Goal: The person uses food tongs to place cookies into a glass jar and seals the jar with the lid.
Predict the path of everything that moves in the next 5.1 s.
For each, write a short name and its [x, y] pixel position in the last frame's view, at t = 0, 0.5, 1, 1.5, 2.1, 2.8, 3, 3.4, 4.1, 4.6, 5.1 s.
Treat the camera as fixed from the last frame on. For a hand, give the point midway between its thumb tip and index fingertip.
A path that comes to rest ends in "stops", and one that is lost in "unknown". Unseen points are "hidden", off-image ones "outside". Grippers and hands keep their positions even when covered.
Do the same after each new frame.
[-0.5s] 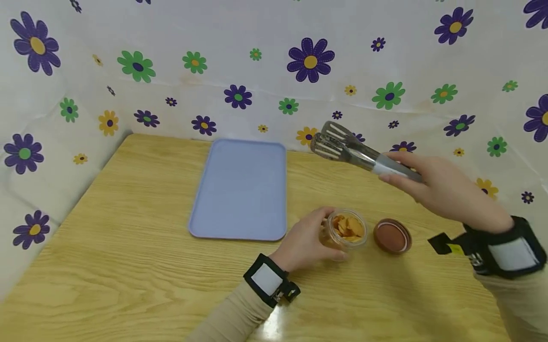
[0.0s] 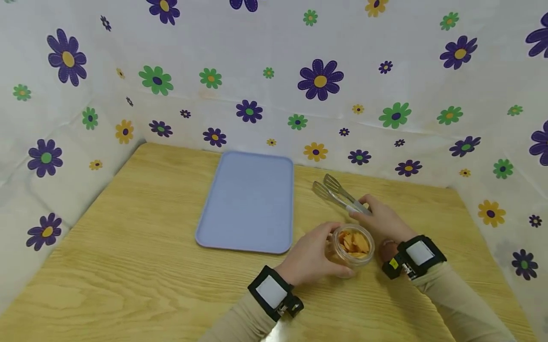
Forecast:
metal food tongs: [351, 204] [359, 213] stops
reddish-brown jar lid: [390, 250] [390, 250] [395, 250] [406, 252] [405, 253] [393, 242] [380, 238] [363, 240] [359, 240] [360, 239] [364, 240]
right hand: [340, 207] [340, 215] [364, 243] [373, 251] [376, 255] [360, 230] [351, 229] [338, 237] [337, 234] [334, 234] [334, 239]

